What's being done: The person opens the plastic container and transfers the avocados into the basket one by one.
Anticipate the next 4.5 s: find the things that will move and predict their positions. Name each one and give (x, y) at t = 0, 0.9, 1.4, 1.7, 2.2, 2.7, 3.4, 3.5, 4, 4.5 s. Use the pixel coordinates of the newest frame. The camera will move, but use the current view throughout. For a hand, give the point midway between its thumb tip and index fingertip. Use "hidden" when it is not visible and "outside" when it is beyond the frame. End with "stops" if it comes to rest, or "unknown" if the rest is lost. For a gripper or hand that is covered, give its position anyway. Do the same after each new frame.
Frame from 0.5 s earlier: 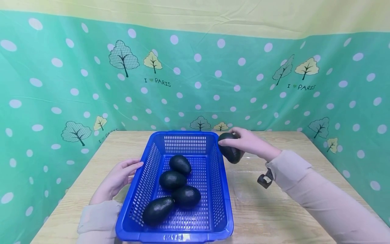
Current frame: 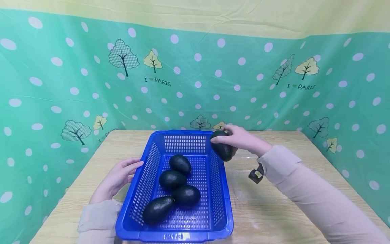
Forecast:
dark green avocado: (223, 146) (208, 142) (202, 142) (199, 142) (197, 144) (197, 148) (197, 155) (197, 156) (197, 160) hidden
right hand: (214, 138) (199, 135) (193, 134) (191, 134) (189, 137) (189, 144) (188, 149) (188, 150) (189, 154) unknown

